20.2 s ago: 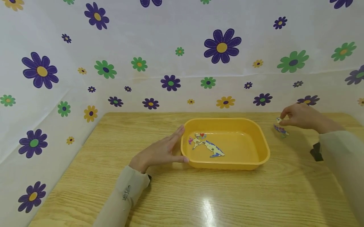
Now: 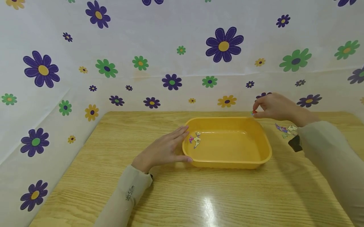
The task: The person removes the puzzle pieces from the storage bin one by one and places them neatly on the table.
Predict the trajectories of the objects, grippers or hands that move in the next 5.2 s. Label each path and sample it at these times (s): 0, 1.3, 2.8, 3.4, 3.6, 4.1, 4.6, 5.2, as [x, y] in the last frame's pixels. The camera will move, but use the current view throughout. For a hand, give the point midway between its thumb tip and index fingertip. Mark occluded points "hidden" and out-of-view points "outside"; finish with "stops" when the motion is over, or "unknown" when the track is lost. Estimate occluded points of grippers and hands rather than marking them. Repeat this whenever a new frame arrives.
small red and teal puzzle piece: [254, 113] [269, 129] hidden [271, 129] stops
right hand: [251, 115] [269, 127] [224, 116] [205, 128] [202, 131] [199, 134] [201, 135] [203, 136]

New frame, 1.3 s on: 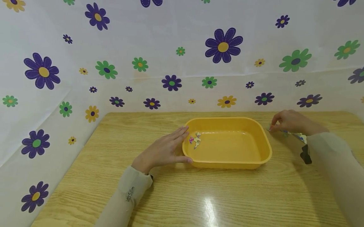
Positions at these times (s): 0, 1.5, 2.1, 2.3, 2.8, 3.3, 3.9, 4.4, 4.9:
tiny cream puzzle piece: [198, 134] [198, 134] [198, 134] [198, 134] [198, 135] [201, 136] [202, 137] [206, 129] [220, 118]
right hand: [269, 128] [223, 116] [205, 128] [202, 131] [199, 134] [201, 136] [203, 136] [206, 130] [220, 119]

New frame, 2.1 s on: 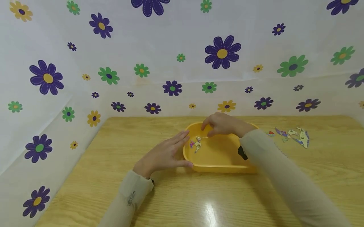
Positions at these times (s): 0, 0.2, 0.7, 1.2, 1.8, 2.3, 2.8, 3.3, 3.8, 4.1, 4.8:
tiny cream puzzle piece: [198, 138] [198, 138] [199, 139] [201, 140] [202, 141] [206, 133] [220, 122] [244, 117] [265, 119] [273, 121] [281, 126]
right hand: [205, 132] [202, 135] [199, 138] [201, 140] [204, 140] [206, 134] [219, 123] [243, 118] [263, 119] [271, 123] [280, 127]

